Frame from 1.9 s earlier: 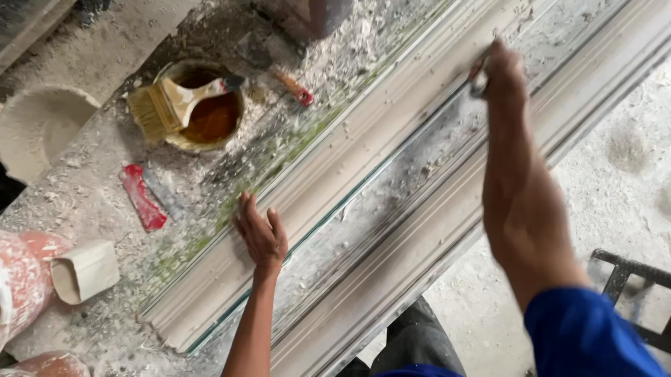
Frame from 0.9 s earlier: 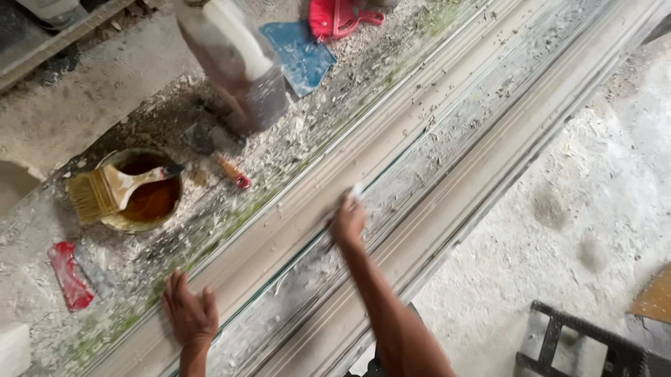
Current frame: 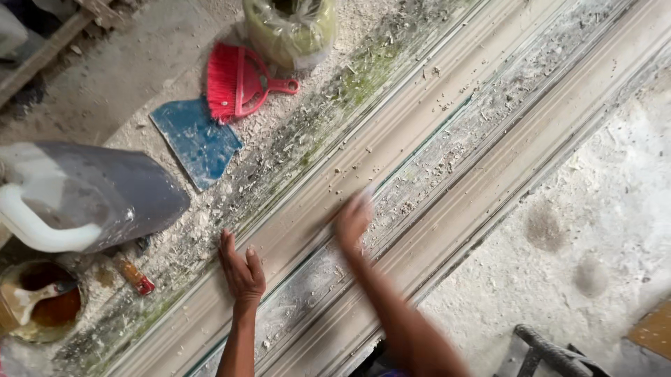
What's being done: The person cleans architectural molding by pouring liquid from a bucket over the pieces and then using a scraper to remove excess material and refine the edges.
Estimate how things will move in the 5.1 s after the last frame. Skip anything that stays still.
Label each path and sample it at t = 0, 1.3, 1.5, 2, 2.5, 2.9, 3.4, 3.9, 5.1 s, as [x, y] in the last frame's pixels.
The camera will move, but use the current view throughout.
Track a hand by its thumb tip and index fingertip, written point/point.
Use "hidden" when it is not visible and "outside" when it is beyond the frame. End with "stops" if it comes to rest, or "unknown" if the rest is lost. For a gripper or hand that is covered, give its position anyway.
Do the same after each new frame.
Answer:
metal scraper with plaster-coated handle: [360, 205] [441, 135] [524, 43] [479, 92] outside outside outside outside outside
left hand: [251, 260]/[234, 242] [413, 93]/[388, 75] [440, 83]/[420, 66] [437, 90]/[411, 75] [434, 84]/[415, 70] [433, 80]/[404, 78] [429, 87]/[401, 85] [435, 83]/[408, 78] [526, 131]/[492, 164]
right hand: [363, 203]/[346, 215] [455, 115]/[451, 117] [532, 26]/[519, 42] [518, 46]/[505, 61] outside outside outside outside outside

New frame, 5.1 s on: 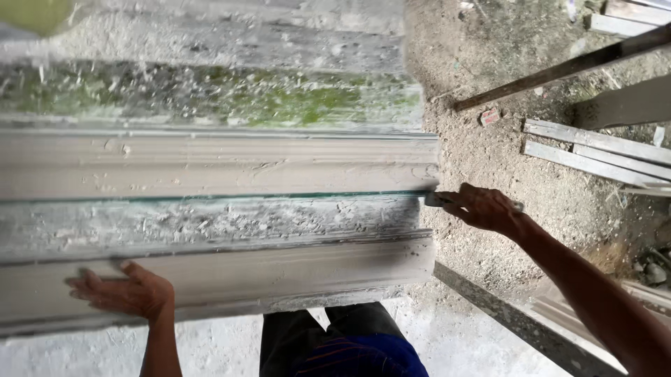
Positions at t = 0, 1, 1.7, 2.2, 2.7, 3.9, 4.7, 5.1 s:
metal scraper with plaster-coated handle: [461, 201] [332, 210] outside outside outside outside outside [318, 202]
left hand: [121, 274]/[84, 276] [105, 282]/[78, 284] outside outside outside outside outside outside
right hand: [446, 212]/[437, 199] [334, 225]/[316, 209] outside outside outside outside outside/[1, 220] [309, 208]/[323, 203]

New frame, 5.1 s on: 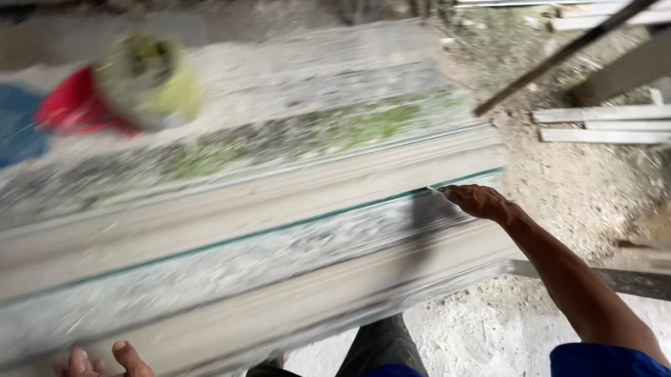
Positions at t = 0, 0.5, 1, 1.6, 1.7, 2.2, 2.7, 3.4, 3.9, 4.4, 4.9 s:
metal scraper with plaster-coated handle: [447, 193] [540, 188] [529, 177] [548, 243] [551, 213] [564, 126] [498, 90] [507, 91] [501, 104] [517, 111] [571, 178]
left hand: [124, 345]/[82, 353] [484, 146]/[477, 122] [497, 143]/[488, 123] [495, 142]/[485, 126] [493, 143]/[483, 125] [494, 141]/[480, 124] [492, 137]/[481, 121] [495, 132]/[485, 118] [497, 133]/[486, 118] [497, 136]/[485, 122] [508, 142]/[497, 124]
right hand: [445, 197]/[447, 195] [537, 186]/[521, 191] [533, 171]/[513, 179] [541, 231]/[532, 231] [550, 214]/[537, 214] [565, 131]/[568, 120] [493, 87]/[494, 84] [498, 94]/[499, 87] [499, 102]/[503, 97] [507, 116]/[512, 110] [566, 175]/[561, 179]

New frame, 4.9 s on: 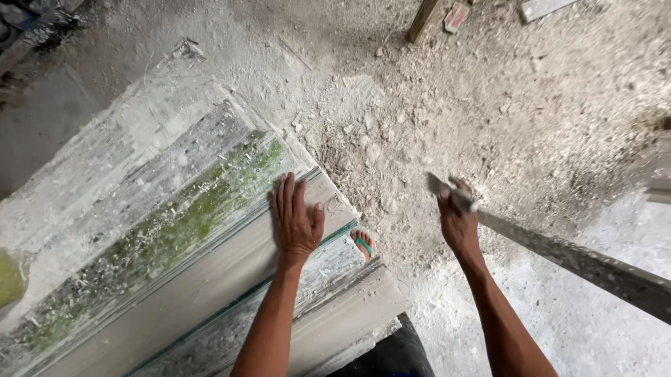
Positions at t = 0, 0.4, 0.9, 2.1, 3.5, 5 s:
metal scraper with plaster-coated handle: [451, 194] [449, 261] [379, 218] [341, 176] [240, 235] [111, 330]
left hand: [323, 211]/[308, 185] [361, 226]/[361, 212] [176, 290]/[154, 293] [129, 340]/[117, 342] [117, 354]/[106, 359] outside
right hand: [438, 198]/[444, 193] [446, 291]/[446, 263] [382, 248]/[382, 228] [349, 187]/[333, 178] [249, 252]/[234, 248] [118, 348]/[122, 326]

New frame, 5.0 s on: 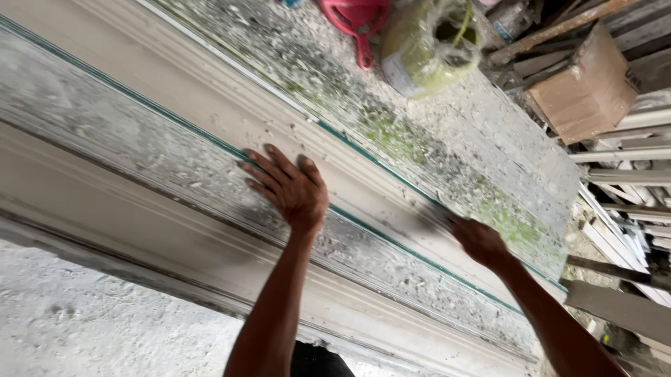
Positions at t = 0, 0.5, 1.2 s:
metal scraper with plaster-coated handle: [449, 216] [216, 58] outside
left hand: [307, 163]/[268, 152] [310, 176]/[282, 157] outside
right hand: [449, 234]/[447, 220] [208, 70]/[212, 60] outside

